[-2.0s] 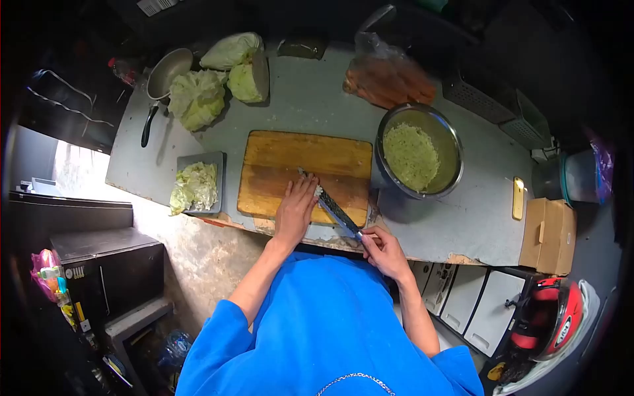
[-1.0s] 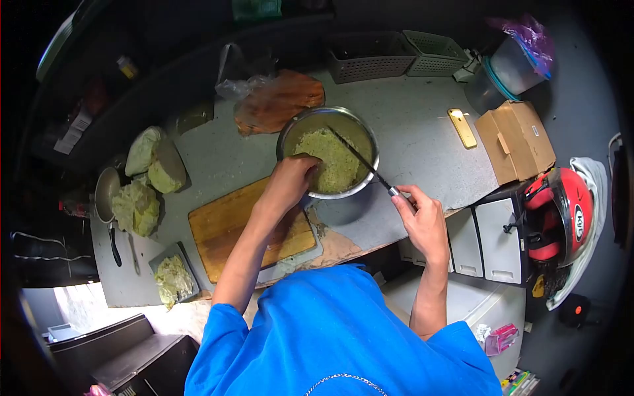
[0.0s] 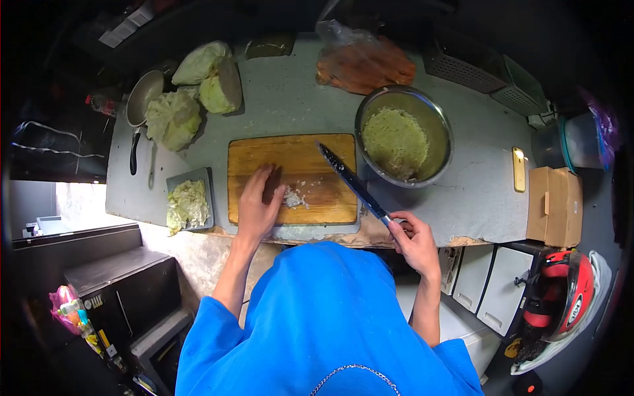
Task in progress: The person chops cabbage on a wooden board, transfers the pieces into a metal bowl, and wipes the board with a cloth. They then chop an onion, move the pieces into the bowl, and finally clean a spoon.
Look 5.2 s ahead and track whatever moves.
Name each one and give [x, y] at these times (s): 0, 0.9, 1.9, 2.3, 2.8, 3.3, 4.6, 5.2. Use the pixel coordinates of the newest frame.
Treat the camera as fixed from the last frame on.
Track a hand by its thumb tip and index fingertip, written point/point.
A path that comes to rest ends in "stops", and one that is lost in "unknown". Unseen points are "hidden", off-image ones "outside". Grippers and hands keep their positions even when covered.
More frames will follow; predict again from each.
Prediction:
kitchen knife with dark blade: [361, 191] [335, 213] [362, 187] [327, 210] [374, 203] [428, 178] [438, 189] [376, 166]
small heap of minced cabbage: [294, 197] [308, 190] hidden hidden hidden hidden hidden hidden
left hand: [283, 190]/[276, 169] [303, 194]/[306, 172] [284, 188]/[279, 171] [291, 209]/[290, 192] [334, 176]/[356, 155] [339, 147]/[344, 130] [388, 173]/[395, 155] [181, 122]/[172, 103]
right hand: [390, 223]/[388, 219] [358, 237]/[356, 238] [394, 224]/[394, 215] [354, 234]/[353, 233] [398, 234]/[393, 230] [442, 226]/[444, 220] [441, 235]/[446, 230] [383, 208]/[388, 202]

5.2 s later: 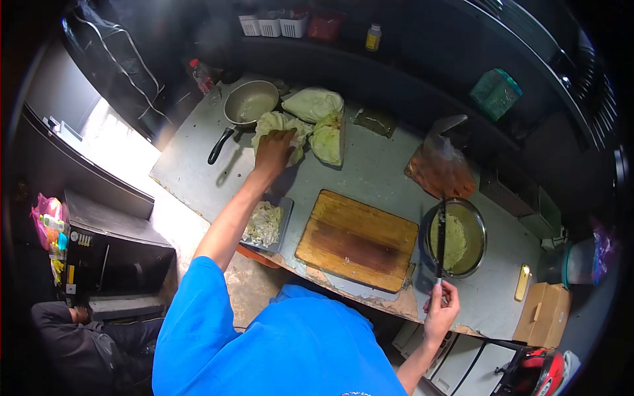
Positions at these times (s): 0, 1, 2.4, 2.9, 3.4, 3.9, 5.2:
kitchen knife with dark blade: [441, 255] [414, 250] [395, 266] [394, 270] [384, 273] [381, 274] [378, 268]
white cabbage rib piece: hidden hidden [371, 242] [384, 241] [381, 253] [380, 254] [372, 262]
left hand: [293, 150]/[294, 130] [324, 243]/[327, 227] [374, 238]/[366, 233] [376, 247]/[378, 242] [371, 258]/[379, 249] stops
right hand: [437, 285]/[439, 282] [411, 288]/[414, 285] [387, 299]/[385, 300] [383, 305]/[379, 305] [375, 309]/[363, 315] [374, 305]/[363, 316] [370, 300]/[362, 310]

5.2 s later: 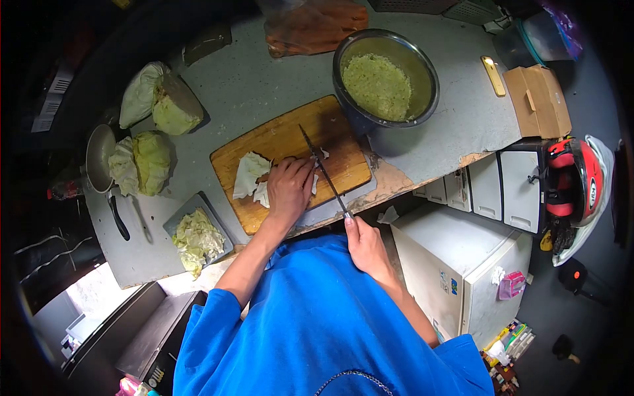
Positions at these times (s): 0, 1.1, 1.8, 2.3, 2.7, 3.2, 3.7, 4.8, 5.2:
kitchen knife with dark blade: [327, 177] [318, 174] [316, 171] [317, 165] [315, 170] [311, 170] [314, 174] [324, 174] [326, 177]
pale cabbage leaf piece: [261, 194] [260, 194] [260, 192] [260, 192] [259, 189] [259, 189] hidden [292, 198] [261, 208]
white cabbage rib piece: [314, 178] [313, 183] [311, 180] [306, 181] [310, 176] [310, 178] [308, 175] [300, 164] [297, 166]
left hand: [312, 171]/[312, 163] [309, 174]/[309, 169] [305, 176]/[305, 169] [302, 180]/[303, 172] [303, 173]/[303, 168] [303, 175]/[303, 168] [300, 175]/[299, 168] [291, 175]/[288, 167] [306, 186]/[309, 170]
right hand: [347, 217]/[351, 230] [341, 213]/[344, 224] [337, 213]/[340, 222] [335, 204]/[338, 216] [336, 214]/[338, 223] [330, 210]/[337, 220] [335, 216]/[339, 226] [348, 212]/[353, 224] [352, 217]/[357, 228]

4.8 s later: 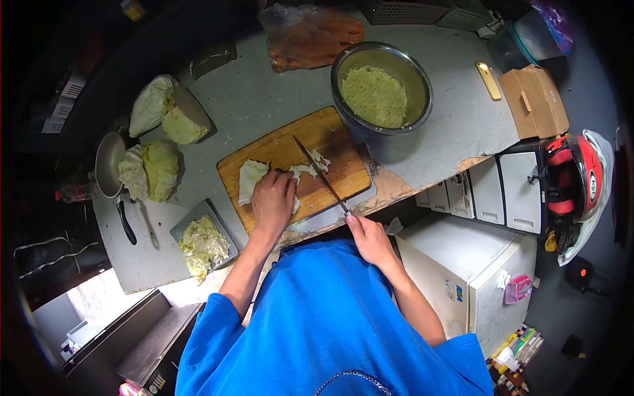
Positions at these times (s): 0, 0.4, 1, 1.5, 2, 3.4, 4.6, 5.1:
kitchen knife with dark blade: [325, 181] [327, 183] [327, 176] [322, 180] [315, 169] [325, 172] [327, 166] [298, 153]
pale cabbage leaf piece: [295, 204] [265, 213] [270, 215] stops
white cabbage rib piece: [302, 171] [299, 173] [307, 179] [313, 173] [309, 182] [307, 176] [302, 178] [302, 178]
left hand: [293, 182]/[291, 174] [308, 192]/[311, 177] [301, 188]/[299, 177] [304, 175]/[304, 169] [301, 185]/[295, 183] [300, 178]/[300, 173] [218, 163]/[213, 154] [138, 179]/[120, 179]
right hand: [349, 216]/[354, 229] [352, 221]/[358, 232] [351, 215]/[358, 227] [344, 219]/[349, 231] [336, 201]/[342, 210] [347, 217]/[350, 229] [351, 208]/[354, 218] [329, 194]/[337, 206]

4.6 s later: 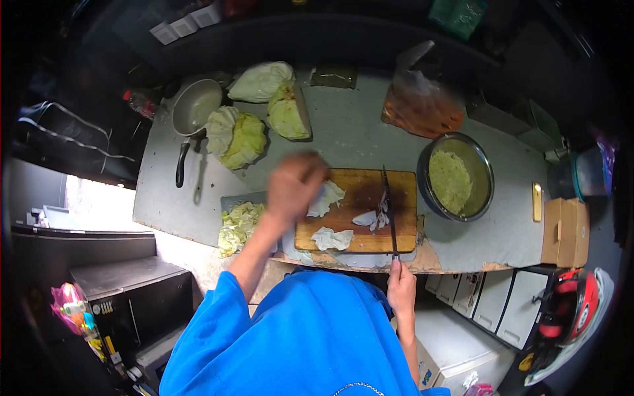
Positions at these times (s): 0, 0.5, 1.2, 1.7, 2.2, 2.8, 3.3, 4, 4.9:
kitchen knife with dark blade: [391, 220] [376, 198] [381, 202] [382, 231] [383, 232] [375, 226] [374, 224] [375, 225] [370, 226]
left hand: [321, 172]/[320, 163] [225, 137]/[207, 125] [227, 133]/[212, 121] [368, 232]/[373, 223] [366, 222]/[369, 215] [364, 221]/[366, 216] stops
right hand: [395, 262]/[391, 271] [385, 242]/[383, 255] [387, 246]/[384, 256] [387, 269]/[383, 278] [385, 275]/[385, 278] [378, 264]/[378, 275] [380, 264]/[379, 277] [382, 265]/[380, 275] [375, 264]/[373, 275]

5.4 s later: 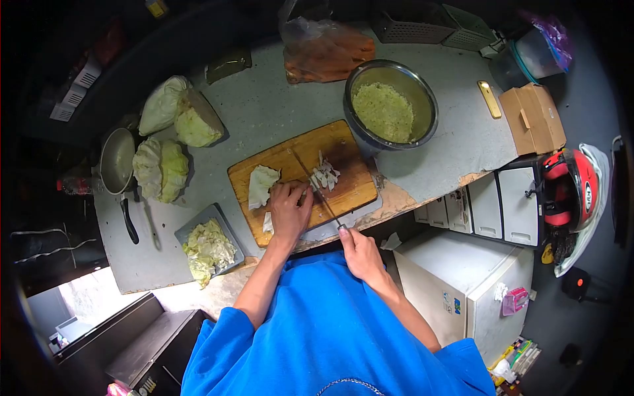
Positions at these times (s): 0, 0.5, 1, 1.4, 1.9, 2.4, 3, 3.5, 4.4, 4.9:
kitchen knife with dark blade: [319, 193] [314, 185] [315, 192] [318, 193] [313, 189] [315, 198] [312, 197] [312, 189] [347, 178] [339, 178]
pale cabbage leaf piece: [267, 223] [267, 223] [267, 223] [267, 223] [267, 223] [267, 223] [267, 223] [267, 223] [267, 223] [300, 209]
white cabbage rib piece: [313, 184] [311, 187] [306, 188] [307, 184] [308, 186] [312, 181] [323, 176] stops
left hand: [309, 190]/[307, 185] [309, 194]/[306, 188] [306, 194]/[302, 188] [303, 194]/[299, 195] [303, 194]/[292, 201] [303, 193]/[292, 203] [301, 192]/[293, 202] [301, 193]/[292, 202] [304, 187]/[303, 188] [298, 215]/[295, 207]
right hand: [342, 229]/[347, 242] [336, 220]/[342, 232] [335, 227]/[343, 239] [340, 228]/[344, 242] [332, 219]/[338, 232] [336, 233]/[342, 244] [331, 233]/[336, 246] [332, 226]/[335, 238] [364, 218]/[365, 233] [362, 213]/[366, 230]

